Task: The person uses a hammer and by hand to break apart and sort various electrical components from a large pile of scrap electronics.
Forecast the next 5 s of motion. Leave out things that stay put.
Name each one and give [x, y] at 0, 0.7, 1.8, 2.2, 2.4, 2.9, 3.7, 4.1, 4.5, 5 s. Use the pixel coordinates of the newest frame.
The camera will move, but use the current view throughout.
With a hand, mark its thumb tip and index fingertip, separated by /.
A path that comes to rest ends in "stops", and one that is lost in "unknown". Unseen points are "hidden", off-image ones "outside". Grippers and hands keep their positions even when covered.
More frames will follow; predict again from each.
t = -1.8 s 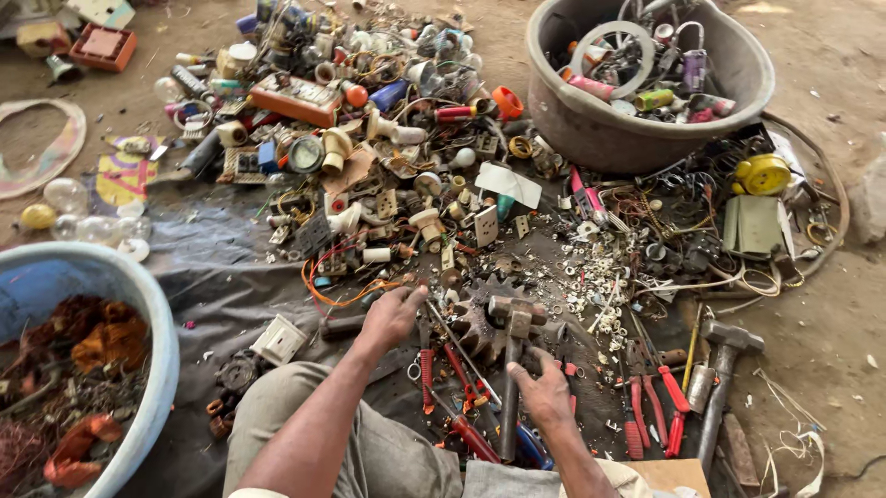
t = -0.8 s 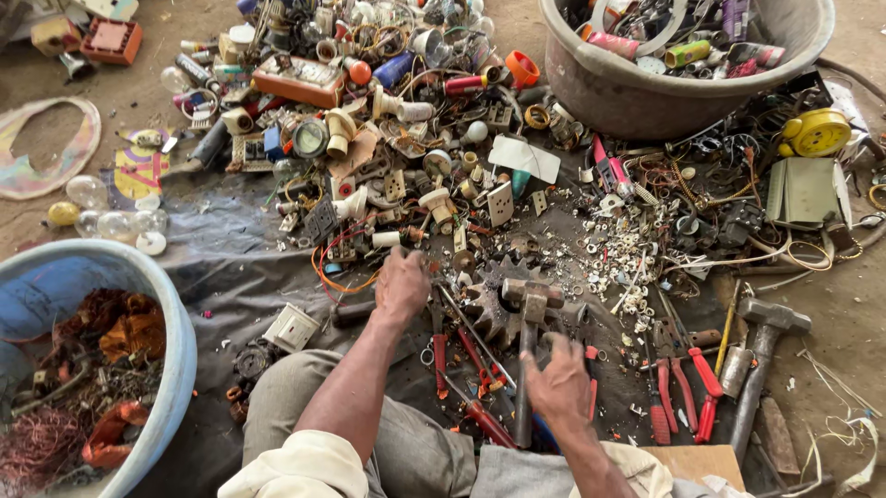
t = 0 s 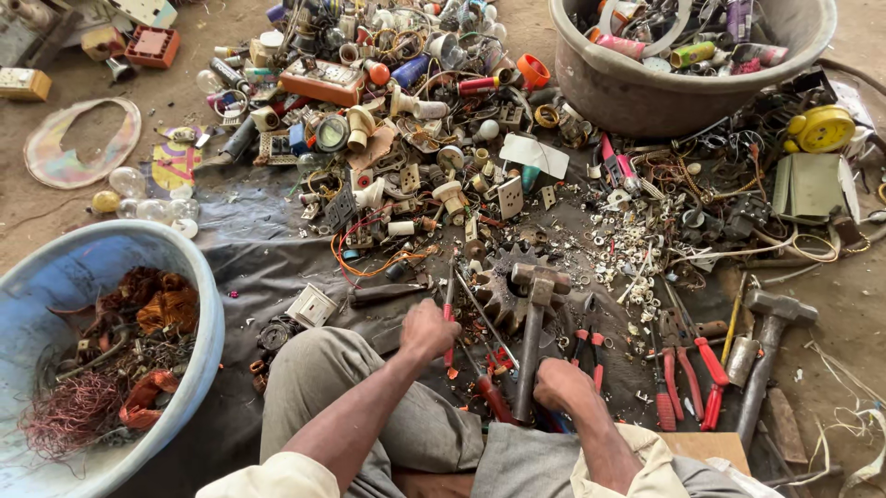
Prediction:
red-handled wire stripper: [448, 307] [459, 304] [398, 273] [381, 246] [365, 270] stops
long screwdriver with blue and red handle: [509, 356] [511, 361] [594, 380] [682, 387] [688, 348] [630, 339] hidden hidden hidden [582, 386]
left hand: [453, 326]/[438, 314] [454, 323]/[448, 330] [394, 290]/[387, 288] [380, 261]/[371, 254] [436, 265]/[442, 262] [438, 292]/[440, 292] [445, 305]/[449, 294] [423, 271]/[422, 263] [417, 261]/[416, 255] [415, 267]/[414, 260]
right hand: [548, 392]/[543, 390] [554, 394]/[549, 393] [652, 415]/[644, 394] [747, 436]/[741, 407] [731, 410]/[742, 381] [665, 393]/[666, 371] [477, 249]/[483, 247] [455, 223]/[463, 229] [477, 278]/[489, 262] [479, 257]/[494, 266]

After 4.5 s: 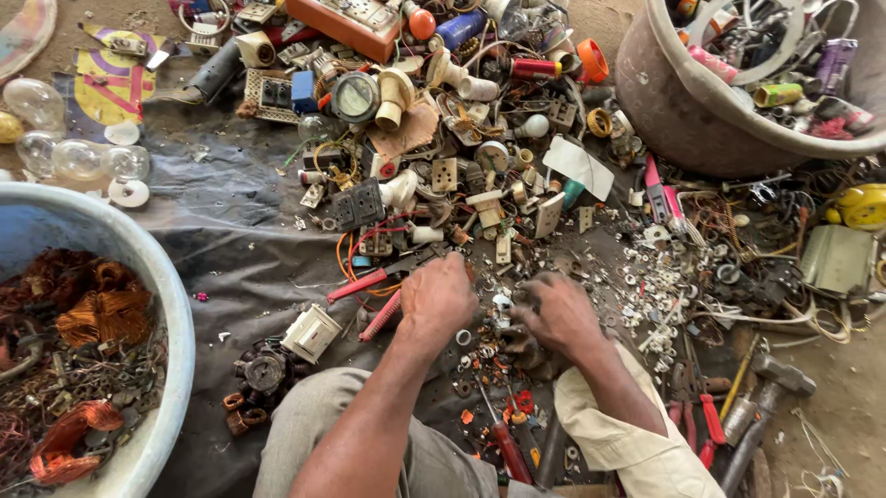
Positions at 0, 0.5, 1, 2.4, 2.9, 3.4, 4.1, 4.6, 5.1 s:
hammer with dark metal handle: [552, 443] [552, 443] [568, 401] [565, 395] [565, 395] [565, 395] [565, 395] [553, 392] [563, 398]
heavy metal gear: [529, 343] [538, 333] [574, 345] [578, 352] [578, 352] [578, 352] [574, 353] [574, 353] [592, 358]
handful of small scrap bits: hidden hidden [489, 359] [489, 359] [470, 361] [465, 361] [488, 348] stops
left hand: [458, 286]/[453, 275] [449, 288]/[444, 275] [459, 290]/[453, 276] [460, 276]/[459, 253] [463, 250]/[459, 244] [458, 252]/[458, 245] [464, 257]/[463, 246] [462, 267]/[461, 247] [476, 282]/[472, 251]
right hand: [516, 311]/[528, 290] [521, 286]/[527, 292] [603, 311]/[601, 325] [501, 332]/[495, 326] [490, 343]/[480, 334] [489, 349]/[473, 339] [520, 309]/[521, 301] [556, 369]/[560, 355] [616, 392]/[627, 378]

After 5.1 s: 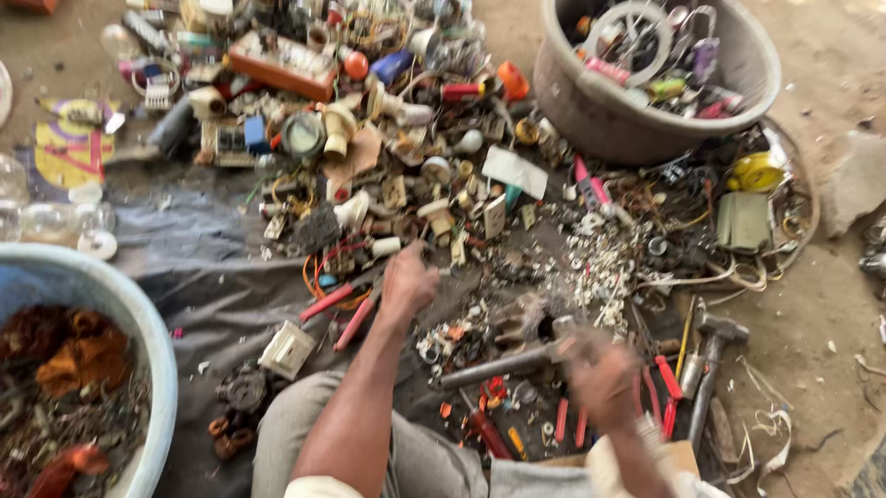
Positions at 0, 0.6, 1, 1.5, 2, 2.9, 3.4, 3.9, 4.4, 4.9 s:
hammer with dark metal handle: [523, 361] [531, 352] [533, 353] [540, 357] [557, 364] [548, 362] stops
handful of small scrap bits: [454, 342] [454, 342] [454, 342] [454, 342] [454, 342] [444, 318] [462, 326] [451, 312] [455, 303] [646, 245]
left hand: [429, 271]/[422, 245] [428, 287]/[427, 271] [458, 316]/[456, 316] [450, 301]/[457, 292] [434, 305]/[433, 309] [417, 301]/[417, 300] [443, 327]/[438, 302] [446, 311]/[449, 293] [454, 315]/[463, 293] [568, 222]/[560, 182]
right hand: [566, 345]/[576, 332] [508, 354]/[498, 361] [509, 360]/[498, 371] [519, 364]/[532, 352] [503, 393]/[518, 380] [463, 382]/[475, 344] [474, 362]/[491, 308] [461, 314]/[461, 295] [455, 331]/[458, 293] [637, 269]/[664, 237]

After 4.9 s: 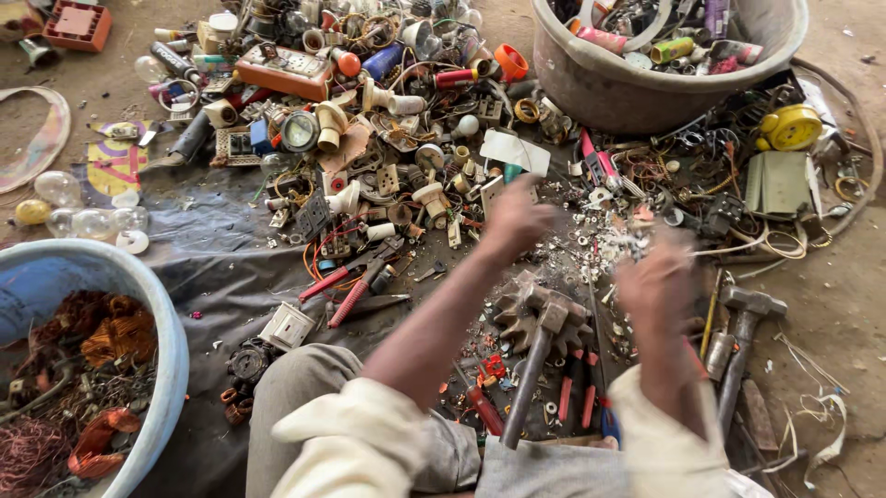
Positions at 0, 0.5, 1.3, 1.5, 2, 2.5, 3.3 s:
heavy metal gear: [536, 314] [536, 314] [536, 314] [536, 314] [536, 314] [525, 333] [497, 304]
clump of fine scrap debris: [468, 315] [444, 301] [466, 299] [576, 236] [595, 248] hidden hidden
left hand: [544, 215]/[539, 177] [417, 288]/[399, 266] [406, 266]/[395, 251] [404, 267]/[395, 251] [425, 279]/[415, 268] [429, 290]/[419, 278] [432, 277]/[421, 266]
right hand: [622, 260]/[647, 226] [423, 317]/[446, 294] [465, 297]/[461, 300] [579, 216]/[572, 221] [604, 297]/[623, 306] [612, 315]/[584, 328] [568, 280]/[538, 280]

